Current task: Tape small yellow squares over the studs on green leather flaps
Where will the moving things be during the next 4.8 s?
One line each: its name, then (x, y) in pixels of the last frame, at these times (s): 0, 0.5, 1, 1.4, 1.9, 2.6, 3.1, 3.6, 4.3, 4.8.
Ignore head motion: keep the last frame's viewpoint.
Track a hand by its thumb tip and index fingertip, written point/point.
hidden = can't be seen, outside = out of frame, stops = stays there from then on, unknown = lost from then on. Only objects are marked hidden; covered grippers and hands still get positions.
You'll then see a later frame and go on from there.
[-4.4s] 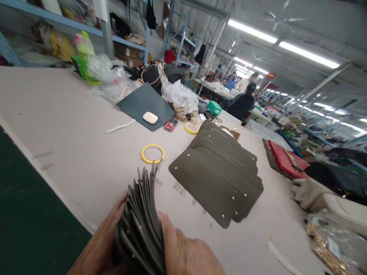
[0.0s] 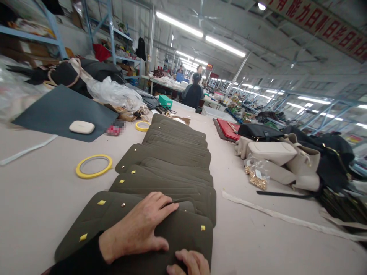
stack of green leather flaps: (152, 218) (167, 227) (170, 216) (170, 195) (168, 193) (176, 167) (176, 178) (174, 181) stops
green leather flap: hidden (168, 241) (174, 229) (171, 200) (172, 204) (179, 174) (178, 185) (177, 192) (174, 191) (176, 195)
left hand: (164, 249)/(180, 209) (132, 212)/(118, 182) (143, 222)/(133, 189) (147, 197)/(142, 170) (137, 221)/(132, 177) (158, 181)/(150, 151) (132, 196)/(137, 170) (102, 176)/(104, 172) (136, 196)/(131, 187) (132, 200)/(130, 195)

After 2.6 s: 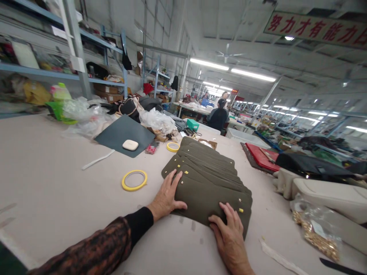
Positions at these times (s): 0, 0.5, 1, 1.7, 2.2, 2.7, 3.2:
stack of green leather flaps: (206, 195) (208, 208) (206, 212) stops
green leather flap: (206, 202) (206, 216) (205, 225) (202, 222) (203, 229) (231, 240) (225, 252)
left hand: (186, 207)/(181, 173) (162, 217)/(169, 190) (140, 190)/(141, 186) (166, 218)/(162, 207) (162, 222)/(160, 216) (181, 270)/(178, 274) (204, 266)/(207, 271)
right hand: (215, 223)/(212, 220) (220, 247)/(208, 236) (214, 253)/(206, 243) outside/(215, 266) (248, 269)/(261, 255) unknown

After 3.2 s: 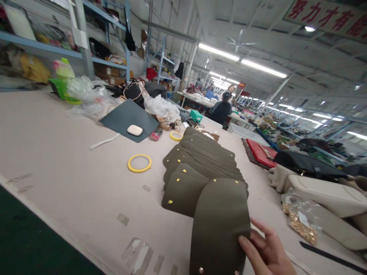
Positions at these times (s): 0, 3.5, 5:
yellow tape roll: (139, 163) outside (194, 248)
green leather flap: (221, 229) (193, 208) (193, 208)
left hand: (201, 238)/(203, 242) outside (205, 268)/outside
right hand: (242, 238)/(245, 220) outside outside

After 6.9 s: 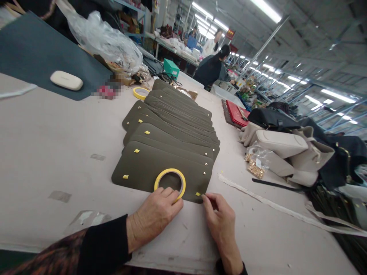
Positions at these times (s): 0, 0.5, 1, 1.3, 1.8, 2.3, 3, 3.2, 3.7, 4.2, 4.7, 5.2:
yellow tape roll: (170, 186) (170, 184) (166, 198) (167, 198) (180, 200) (177, 188) (176, 188) (176, 188) (168, 190) (168, 191) (180, 177) (176, 175)
green leather flap: (161, 170) (161, 169) (159, 181) (159, 181) (159, 181) (159, 181) (159, 181) (159, 181) (154, 193) stops
left hand: (177, 207)/(176, 207) (177, 206)/(178, 206) (174, 213)/(187, 193) (176, 219)/(186, 207) (188, 222)/(192, 226) (184, 209)/(183, 211) (184, 209)/(182, 211) (183, 210)/(182, 212) (178, 205)/(189, 196) (177, 207)/(184, 205) (192, 198)/(190, 201) (186, 193)/(184, 195)
right hand: (205, 197)/(203, 196) (200, 192)/(196, 194) (196, 216)/(190, 206) (188, 221)/(179, 223) (200, 204)/(197, 210) (202, 190)/(200, 197) (204, 196)/(201, 195) (202, 192)/(197, 190) (201, 203)/(196, 199) (188, 212)/(183, 215) (206, 190)/(203, 191) (201, 183)/(198, 183)

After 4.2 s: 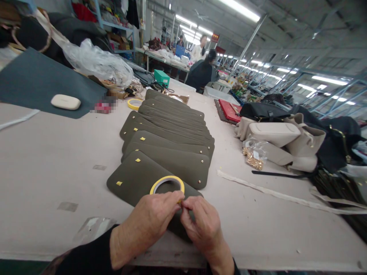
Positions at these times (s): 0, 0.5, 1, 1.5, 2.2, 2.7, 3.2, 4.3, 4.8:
yellow tape roll: (167, 190) (178, 177) (175, 176) (177, 172) (176, 172) (177, 181) (183, 186) (179, 181) (178, 180)
green leather flap: (155, 194) (155, 194) (155, 194) (155, 194) (146, 209) stops
green leather flap: (170, 162) (170, 162) (170, 162) (170, 162) (161, 166) (162, 167) (162, 167) (162, 167) (158, 170)
left hand: (176, 204)/(183, 202) (190, 195)/(189, 198) (185, 192)/(184, 194) (185, 187)/(185, 190) (186, 188)/(190, 188) (186, 199)/(193, 189) (193, 200)/(192, 205) (187, 195)/(187, 199) (190, 194)/(191, 195)
right hand: (187, 207)/(182, 210) (204, 186)/(202, 188) (200, 180)/(197, 182) (202, 185)/(196, 184) (199, 202)/(193, 204) (196, 199)/(189, 201) (202, 190)/(200, 195) (203, 184)/(198, 183) (198, 192)/(195, 195)

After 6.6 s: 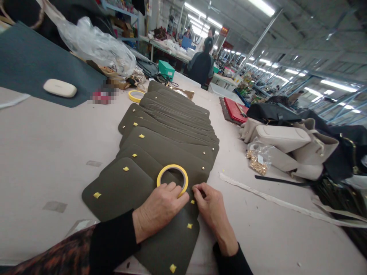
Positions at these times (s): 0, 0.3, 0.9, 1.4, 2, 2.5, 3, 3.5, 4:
yellow tape roll: (172, 181) (172, 181) (171, 172) (176, 178) (175, 180) (179, 176) (178, 176) (177, 175) (173, 177)
green leather flap: (170, 157) (170, 157) (163, 160) stops
left hand: (181, 200)/(180, 202) (180, 200)/(180, 202) (179, 189)/(181, 190) (186, 196)/(194, 190) (185, 196)/(186, 202) (187, 194)/(187, 196) (186, 194)/(186, 195) (185, 193)/(185, 196) (179, 194)/(183, 196)
right hand: (197, 189)/(193, 193) (196, 187)/(195, 183) (195, 187)/(192, 188) (203, 193)/(199, 186) (199, 202)/(192, 201) (203, 181)/(200, 181) (202, 181)/(199, 183) (202, 180)/(203, 176) (201, 183)/(198, 183)

